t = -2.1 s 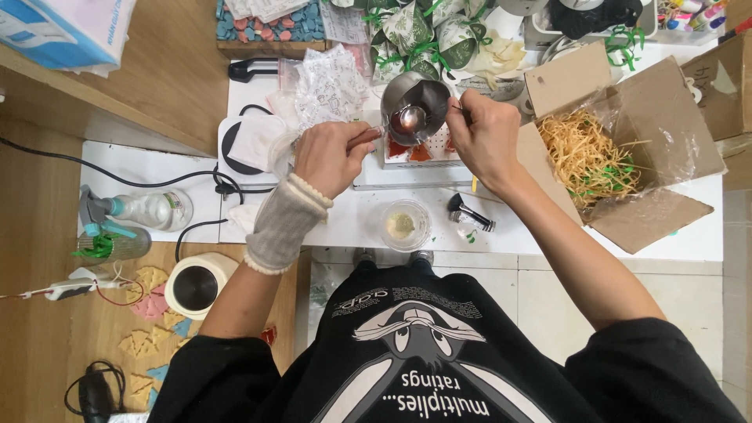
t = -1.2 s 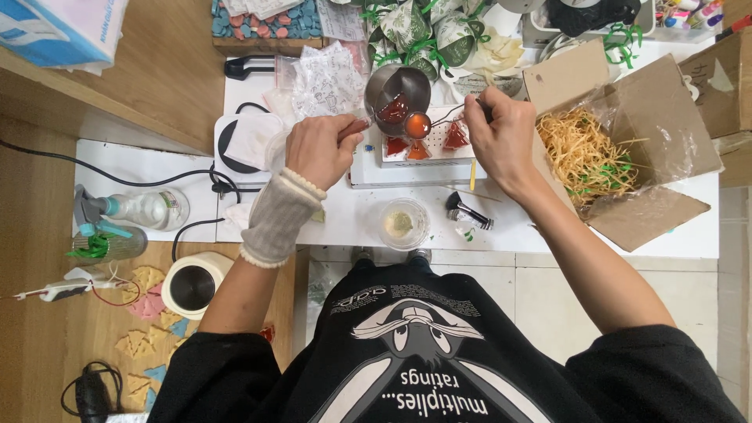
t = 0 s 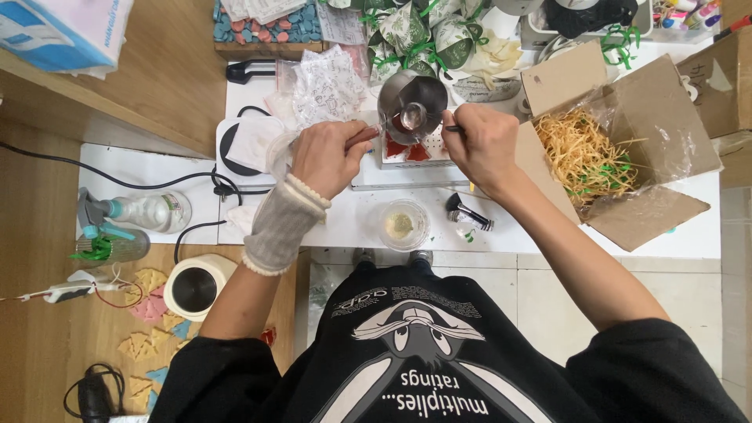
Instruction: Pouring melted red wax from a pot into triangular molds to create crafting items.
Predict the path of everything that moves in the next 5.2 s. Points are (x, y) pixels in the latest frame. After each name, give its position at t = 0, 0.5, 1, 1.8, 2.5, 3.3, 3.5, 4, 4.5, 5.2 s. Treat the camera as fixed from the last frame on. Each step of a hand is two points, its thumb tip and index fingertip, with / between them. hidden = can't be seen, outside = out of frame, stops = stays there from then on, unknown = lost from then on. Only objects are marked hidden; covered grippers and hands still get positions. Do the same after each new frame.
small steel pot with wooden handle: (412, 105) (403, 105) (379, 90) (342, 115) (156, 329) (172, 283) (192, 250) (274, 179) (313, 157) (310, 149)
metal spoon with wire handle: (415, 116) (414, 120) (423, 135) (340, 129) (170, 336) (177, 294) (198, 262) (280, 194) (315, 173) (311, 166)
black tweezers: (454, 128) (479, 106) (458, 176) (412, 91) (256, 205) hidden hidden hidden (436, 161) (459, 138)
clear triangular plastic mold: hidden hidden hidden hidden hidden hidden hidden (361, 174) (408, 153) (423, 137)
left hand: (368, 145)/(367, 137) (361, 143)/(363, 132) (341, 134)/(344, 121) (312, 173)/(309, 158) (172, 389)/(164, 379) (164, 344)/(164, 335) (180, 309)/(179, 300) (258, 239)/(254, 228) (292, 214)/(285, 203) (286, 208)/(280, 193)
right hand: (444, 113)/(463, 133) (465, 96)/(476, 119) (450, 153)/(471, 169) (388, 83)/(410, 105) (243, 216)/(254, 221) (281, 217)/(282, 214) (280, 222)/(284, 218) (380, 184)/(379, 177) (419, 168)/(421, 161) (438, 144)/(441, 137)

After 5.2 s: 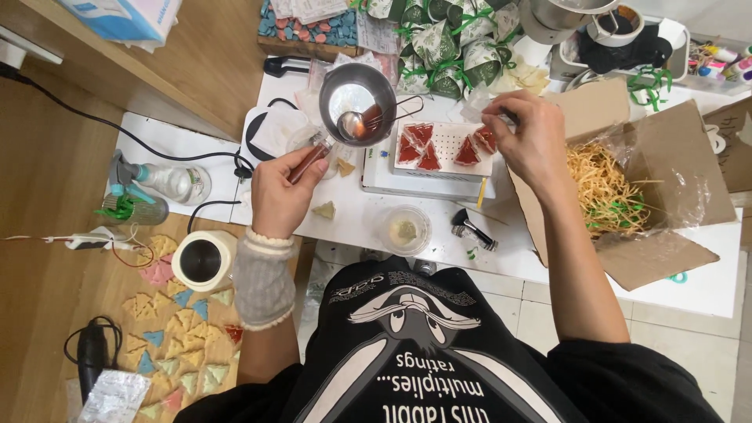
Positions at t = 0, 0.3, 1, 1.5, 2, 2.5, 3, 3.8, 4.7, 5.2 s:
small steel pot with wooden handle: (357, 106) (363, 114) (399, 125) (424, 138) (423, 144) (422, 144) (428, 145) (430, 145) stops
metal spoon with wire handle: (355, 123) (359, 130) (388, 143) (416, 156) (415, 153) (410, 151) (415, 151) (416, 140) (418, 144) (419, 148)
black tweezers: (508, 116) (481, 125) (564, 122) (455, 140) (460, 130) (452, 149) (447, 159) (450, 150) (466, 146) (519, 128)
clear triangular plastic mold: (476, 106) (463, 119) (451, 122) hidden hidden hidden hidden hidden hidden hidden
left hand: (324, 163)/(318, 148) (329, 168)/(323, 154) (358, 173)/(356, 162) (379, 181)/(378, 170) (378, 186)/(378, 175) (378, 186)/(378, 175) (382, 187)/(382, 174) stops
right hand: (485, 120)/(488, 114) (466, 134)/(470, 128) (587, 93)/(549, 107) (439, 151)/(442, 142) (452, 134)/(448, 123) (451, 162)/(447, 148) (451, 171)/(447, 160) (449, 164)/(448, 152) (459, 156)/(459, 148) (517, 120)/(512, 120)

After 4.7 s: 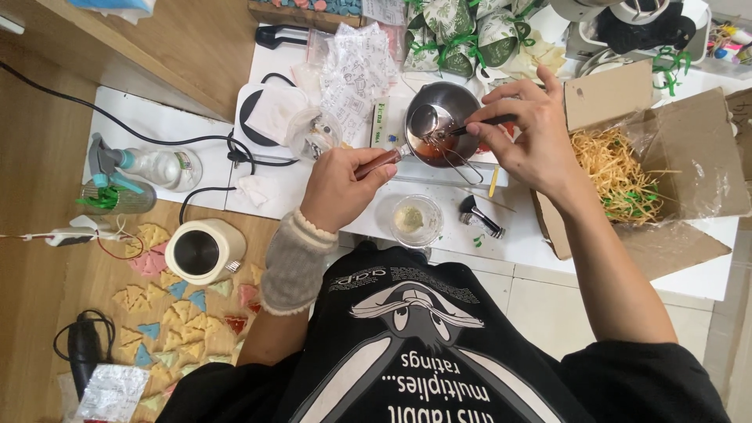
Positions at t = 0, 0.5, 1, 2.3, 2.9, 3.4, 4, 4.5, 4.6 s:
small steel pot with wooden handle: (443, 125) (444, 127) (446, 127) (401, 114) (407, 116) (408, 115) (428, 102) (459, 90) (462, 86)
metal spoon with wire handle: (428, 123) (428, 127) (430, 126) (388, 117) (394, 119) (395, 118) (413, 101) (449, 80) (454, 84)
black tweezers: (479, 125) (538, 104) (492, 115) (490, 132) (490, 132) (492, 129) (510, 147) (523, 135) (523, 134)
left hand: (392, 169)/(390, 157) (392, 172)/(390, 161) (393, 171)/(391, 157) (358, 164)/(355, 155) (363, 165)/(360, 157) (363, 165)/(360, 157) (378, 154)/(375, 140) (404, 132)/(403, 114) (405, 127)/(407, 109)
right hand: (471, 135)/(472, 127) (536, 96)/(530, 96) (506, 134)/(507, 135) (491, 136)/(493, 128) (487, 132)/(491, 127) (490, 129)/(495, 125) (505, 137)/(499, 151) (504, 121)/(511, 133) (511, 122)/(522, 137)

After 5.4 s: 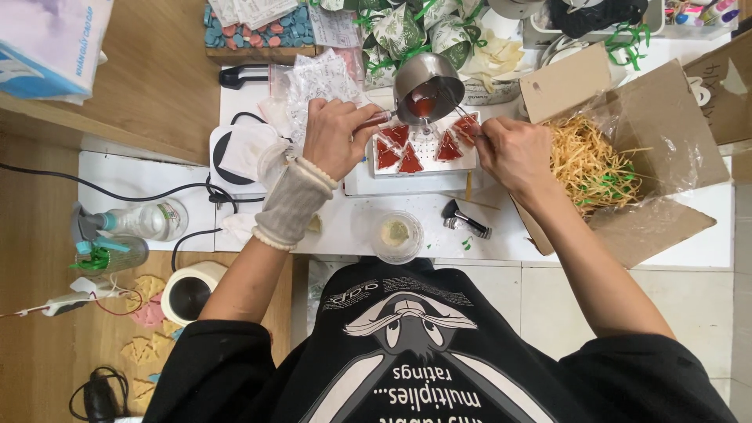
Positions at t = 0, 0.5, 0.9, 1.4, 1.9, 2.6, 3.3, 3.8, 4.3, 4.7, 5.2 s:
small steel pot with wooden handle: (428, 88) (432, 87) (434, 87) (433, 86) (432, 85) (435, 83) (336, 101) (285, 144) (283, 139) (280, 134) (290, 124)
metal spoon with wire handle: (427, 95) (444, 99) (449, 101) hidden hidden hidden (341, 119) (292, 158) (287, 152) (286, 148) (292, 140)
black tweezers: (479, 136) (479, 137) (479, 138) (481, 139) (479, 139) (481, 138) (432, 10) hidden hidden hidden outside
left hand: (375, 129)/(377, 112) (377, 129)/(381, 111) (377, 128)/(380, 110) (377, 128)/(381, 112) (374, 131)/(382, 112) (374, 132)/(383, 112) (294, 159)/(295, 147) (251, 198)/(248, 187) (246, 189)/(243, 182) (243, 183)/(242, 177) (249, 176)/(248, 170)
right hand: (475, 130)/(488, 140) (479, 131)/(491, 139) (478, 129)/(492, 140) (479, 132)/(491, 141) (478, 133)/(491, 140) (481, 131)/(493, 139) (407, 21)/(409, 18) (297, 39)/(300, 31) (285, 45)/(271, 27) (293, 37)/(290, 31) outside

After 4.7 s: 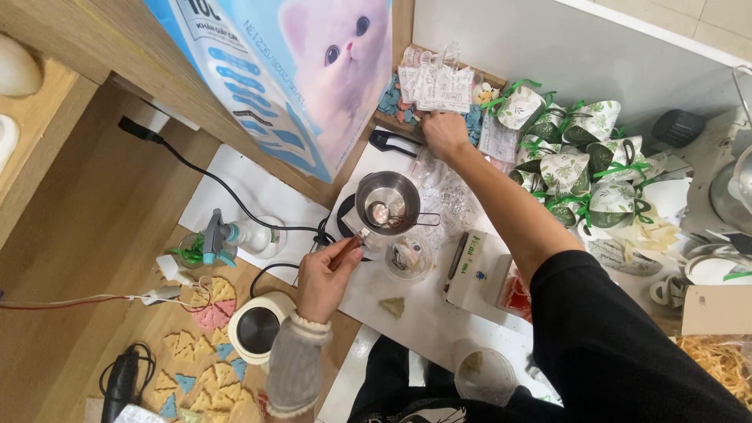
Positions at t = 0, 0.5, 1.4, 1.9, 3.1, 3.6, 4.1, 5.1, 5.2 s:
small steel pot with wooden handle: (387, 202) (399, 200) (236, 321) (217, 308) (224, 299) stops
metal spoon with wire handle: (383, 214) (392, 210) (263, 311) (243, 300) stops
black tweezers: hidden (451, 105) (334, 269) (273, 338) (272, 326) hidden hidden hidden hidden
pink wax pieces: hidden hidden (258, 312) (233, 302) (241, 292) stops
left hand: (359, 251)/(356, 241) (369, 249)/(367, 239) (217, 399)/(220, 382) (197, 364)/(199, 355) outside/(138, 418) (192, 363)/(185, 353) (279, 335)/(272, 322) (237, 357)/(230, 346) (239, 361)/(232, 351)
right hand: (432, 129)/(431, 122) (433, 109)/(434, 104) (311, 291)/(323, 281) (255, 356)/(270, 342) (252, 326)/(255, 331) (407, 391)/(394, 370) (597, 398)/(588, 392) unknown

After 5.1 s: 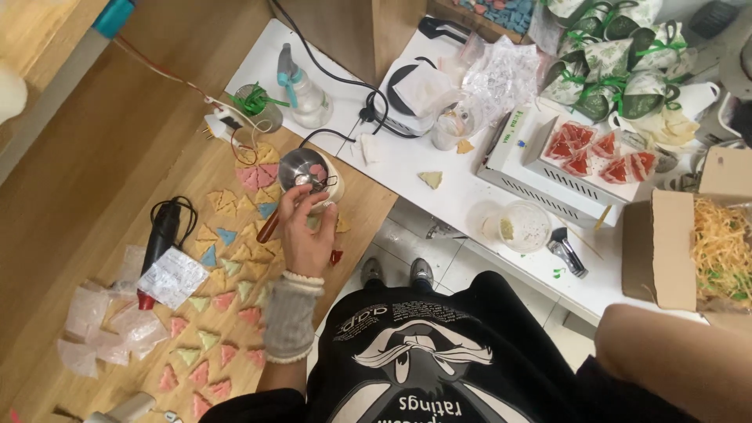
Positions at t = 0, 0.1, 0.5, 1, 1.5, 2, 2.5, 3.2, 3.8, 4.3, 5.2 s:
small steel pot with wooden handle: (303, 173) (303, 173) (303, 173) (303, 173) (308, 170) (313, 166) stops
metal spoon with wire handle: (304, 180) (304, 180) (304, 180) (316, 164) (321, 165) (332, 169) (323, 160) (319, 165) (332, 171) (321, 153) (329, 162)
black tweezers: hidden hidden (396, 154) (330, 161) (329, 158) (329, 154) (328, 151) (328, 169) hidden hidden hidden
left hand: (333, 208)/(326, 198) (335, 212)/(327, 204) (294, 240)/(289, 249) (268, 266)/(263, 270) (279, 223)/(264, 210) (276, 228)/(271, 213) (278, 227)/(270, 215) (280, 225)/(276, 214) stops

